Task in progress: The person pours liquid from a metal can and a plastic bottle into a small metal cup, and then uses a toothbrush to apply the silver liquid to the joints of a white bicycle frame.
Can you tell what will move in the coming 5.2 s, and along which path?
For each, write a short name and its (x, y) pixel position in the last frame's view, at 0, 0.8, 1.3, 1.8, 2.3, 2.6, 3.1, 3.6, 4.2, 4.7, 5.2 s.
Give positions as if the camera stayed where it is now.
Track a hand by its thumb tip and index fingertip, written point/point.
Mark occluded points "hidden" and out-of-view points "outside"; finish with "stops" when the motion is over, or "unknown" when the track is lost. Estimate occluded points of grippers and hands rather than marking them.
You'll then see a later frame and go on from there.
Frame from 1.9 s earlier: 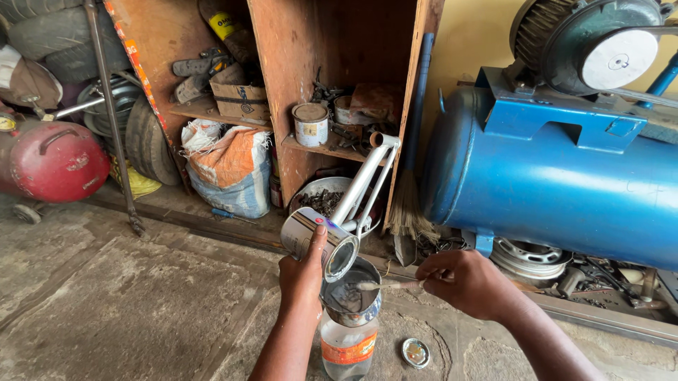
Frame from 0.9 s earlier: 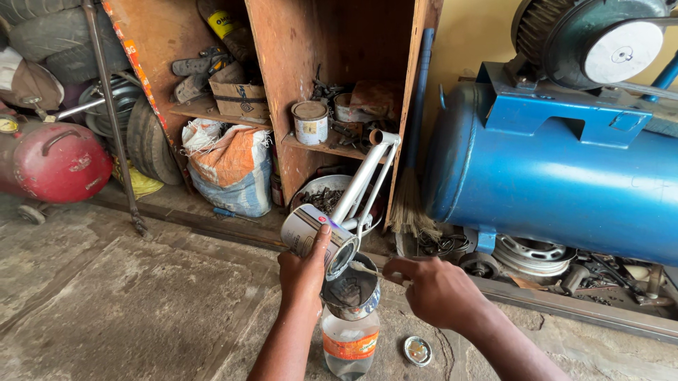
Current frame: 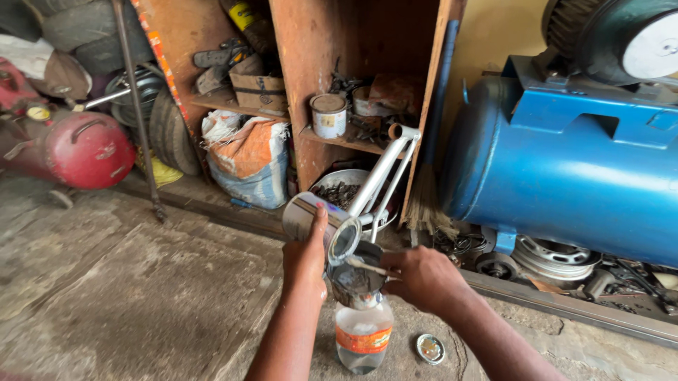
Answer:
metal paint can with label: (321, 226) (218, 281) (242, 310) (263, 313) (261, 323) (246, 340) (231, 351) stops
small metal mixing cup: (357, 277) (257, 319) (293, 349) (292, 344) stops
paint-stained toothbrush: (371, 268) (242, 320) (289, 344) (291, 324) (300, 331) (296, 334) (299, 339) (295, 309) (283, 336) (301, 333) (296, 326)
round metal can lid: (430, 348) (430, 348) (430, 348) (430, 348) (430, 348) (430, 348) (430, 348) (430, 348) (436, 352) (341, 350) (223, 347)
left hand: (322, 209)/(318, 224) (213, 271)/(222, 284) (238, 305)/(245, 310) (256, 304)/(262, 313) (234, 318)/(255, 324) (218, 343)/(247, 353) outside outside/(428, 348) (431, 371)/(427, 330) outside/(385, 370) (225, 342)/(224, 356)
right hand: (383, 290)/(385, 276) (267, 338)/(277, 326) (303, 371)/(310, 345) (305, 341)/(298, 349) (315, 348)/(308, 356) (307, 350)/(307, 364) (315, 361)/(315, 359) (299, 337)/(302, 330) (322, 361)/(326, 362) (310, 377)/(317, 377) (302, 348)/(307, 323)

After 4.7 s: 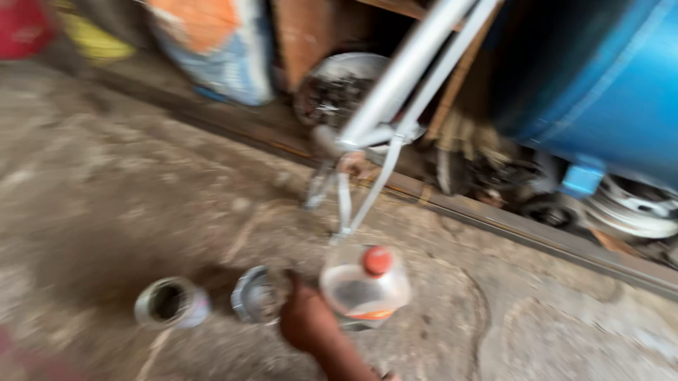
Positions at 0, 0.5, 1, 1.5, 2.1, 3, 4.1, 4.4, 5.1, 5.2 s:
paint-stained toothbrush: (278, 284) (272, 288) (269, 285) (276, 285) (269, 307) (253, 362) stops
clear plastic bottle with orange label: (364, 288) (364, 288) (364, 288) (364, 288) (364, 288) (359, 304) (120, 299) (111, 334) (132, 361) (155, 357)
round metal can lid: (332, 313) (154, 313) (176, 297) (167, 294) (115, 322) stops
red bottle cap: (377, 260) (377, 260) (377, 260) (377, 260) (377, 260) (366, 257) (42, 166) (86, 220) (198, 174) (210, 183)
left hand: outside/(389, 332) (162, 300)/(169, 312) (167, 289)/(167, 285) (201, 304)/(174, 275) (273, 249)/(243, 223) (276, 244)/(267, 212) outside/(31, 152) outside/(36, 205) outside/(67, 276) outside/(100, 286)
right hand: (293, 326)/(302, 325) (277, 306)/(287, 270) (280, 304)/(287, 272) (281, 308)/(290, 277) (290, 310)/(290, 290) (360, 266)/(372, 235) (177, 175)/(119, 119) (122, 182)/(124, 173) (222, 187)/(209, 182) (235, 182)/(210, 184)

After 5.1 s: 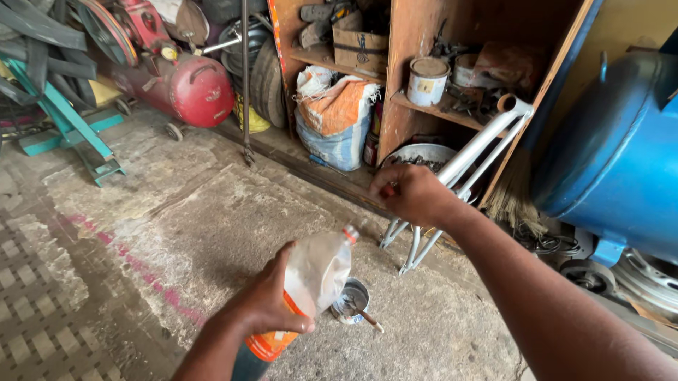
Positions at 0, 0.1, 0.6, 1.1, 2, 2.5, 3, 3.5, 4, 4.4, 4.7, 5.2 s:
clear plastic bottle with orange label: (297, 302) (301, 308) (281, 332) (271, 329) (270, 328) (270, 326) (270, 325) (271, 325) (271, 324) (272, 324) (274, 323) (294, 271)
red bottle cap: (389, 192) (392, 196) (382, 228) (375, 238) (374, 236) (376, 235) (377, 234) (377, 233) (377, 233) (376, 234) (378, 228) (355, 201)
left hand: (308, 331)/(291, 239) (313, 340)/(294, 252) (303, 349)/(298, 273) (294, 345)/(292, 272) (293, 346)/(294, 272) (295, 344)/(296, 269) (294, 344)/(296, 270) (296, 343)/(297, 268) (294, 344)/(297, 269) (295, 344)/(298, 269) (296, 340)/(297, 265) (314, 297)/(294, 210)
right hand: (384, 203)/(377, 200) (390, 201)/(377, 201) (393, 231)/(368, 234) (384, 238)/(363, 240) (381, 236)/(362, 237) (383, 237)/(364, 237) (384, 235)/(364, 235) (387, 234)/(364, 235) (386, 235)/(364, 236) (387, 236)/(364, 236) (380, 234)/(366, 231) (370, 209)/(358, 194)

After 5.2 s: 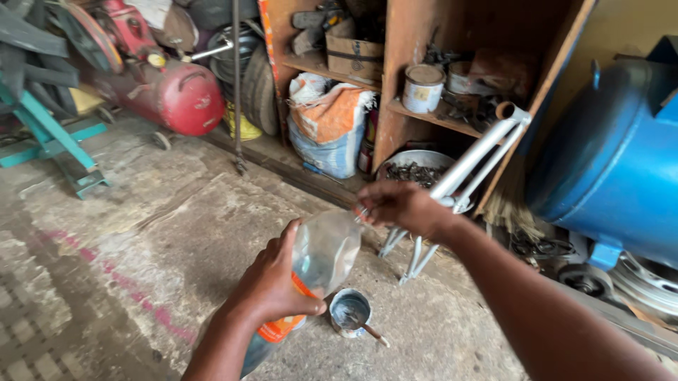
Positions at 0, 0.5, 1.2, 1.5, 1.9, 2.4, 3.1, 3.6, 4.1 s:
small metal mixing cup: (350, 312) (350, 312) (350, 312) (350, 312) (357, 317) (348, 284) (406, 209) (417, 220) (419, 220)
paint-stained toothbrush: (370, 330) (370, 330) (370, 330) (370, 330) (386, 341) (371, 304) (489, 240) (448, 218) (449, 207)
clear plastic bottle with orange label: (297, 284) (285, 257) (226, 259) (212, 270) (213, 276) (204, 275) (206, 284) stops
red bottle cap: (361, 208) (334, 181) (220, 209) (191, 231) (187, 242) (177, 240) (180, 247) stops
left hand: (318, 311)/(294, 219) (311, 287)/(273, 185) (258, 270)/(192, 246) (245, 274)/(178, 271) (240, 287)/(179, 281) (229, 279)/(206, 295) (373, 201)/(390, 217) (396, 207)/(384, 210) (394, 206)/(386, 209)
right hand: (374, 216)/(360, 200) (347, 156)/(354, 186) (343, 308)/(343, 291) (361, 322)/(370, 293) (373, 319)/(379, 308) (367, 286)/(373, 277) (446, 195)/(459, 210) (470, 237)/(465, 229) (481, 221)/(466, 219)

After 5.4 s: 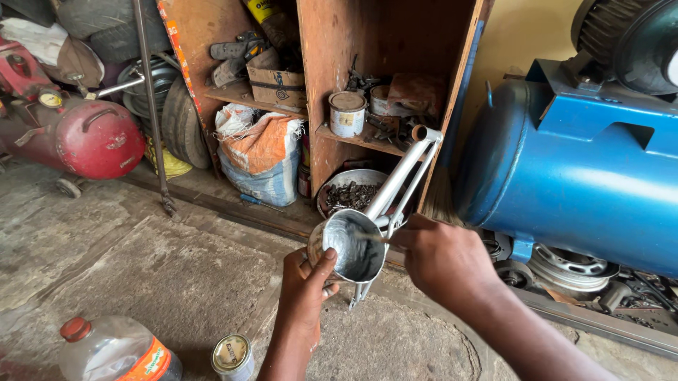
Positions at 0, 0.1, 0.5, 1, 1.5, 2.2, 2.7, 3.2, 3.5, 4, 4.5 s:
small metal mixing cup: (349, 247) (348, 246) (345, 244) (354, 247) (356, 242) (344, 234) (346, 234) (355, 242) (348, 235) (349, 233) (341, 231)
paint-stained toothbrush: (376, 239) (371, 236) (375, 251) (375, 232) (364, 235) (356, 253) (362, 257) (366, 232) (366, 236) (364, 224) (364, 239)
left hand: (329, 250)/(319, 254) (330, 250)/(321, 255) (326, 247)/(316, 254) (330, 247)/(328, 252) (332, 245)/(338, 252) (322, 238)/(329, 253) (324, 238)/(335, 257) (328, 247)/(323, 252) (324, 241)/(319, 247) (330, 241)/(315, 245) (328, 241)/(312, 246)
right hand: (417, 248)/(407, 251) (408, 246)/(398, 241) (409, 258)/(398, 262) (409, 241)/(397, 242) (391, 242)/(366, 242) (392, 257)/(371, 254) (381, 259)/(366, 255) (394, 242)/(380, 236) (399, 240)/(391, 240) (395, 230)/(380, 232) (399, 238)/(391, 247)

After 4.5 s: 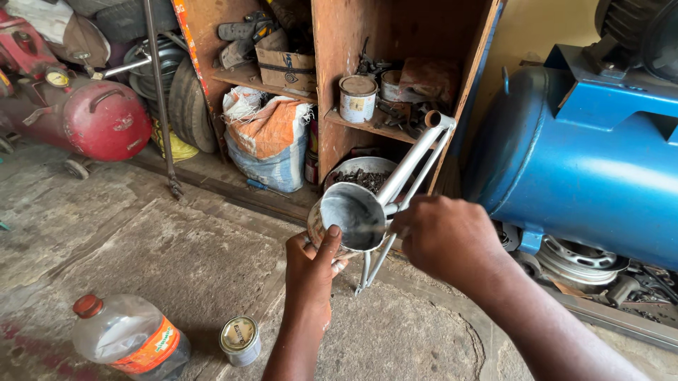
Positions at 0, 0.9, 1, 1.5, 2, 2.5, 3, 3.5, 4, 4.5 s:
paint-stained toothbrush: (373, 228) (372, 208) (372, 234) (363, 224) (356, 224) (376, 202) (357, 207) (369, 232) (364, 221) (372, 233)
left hand: (336, 228)/(319, 233) (350, 243)/(334, 234) (350, 244)/(335, 234) (345, 242)/(331, 227) (343, 239)/(330, 224) (341, 239)/(317, 225) (347, 239)/(328, 219) (342, 234)/(308, 205) (340, 233)/(312, 206) (342, 234)/(313, 215)
right hand: (410, 227)/(401, 236) (410, 217)/(392, 222) (385, 229)/(361, 234) (401, 228)/(383, 228) (387, 229)/(373, 229) (413, 213)/(395, 207) (394, 219)/(373, 212) (407, 239)/(388, 233) (397, 229)/(381, 221) (413, 231)/(398, 235)

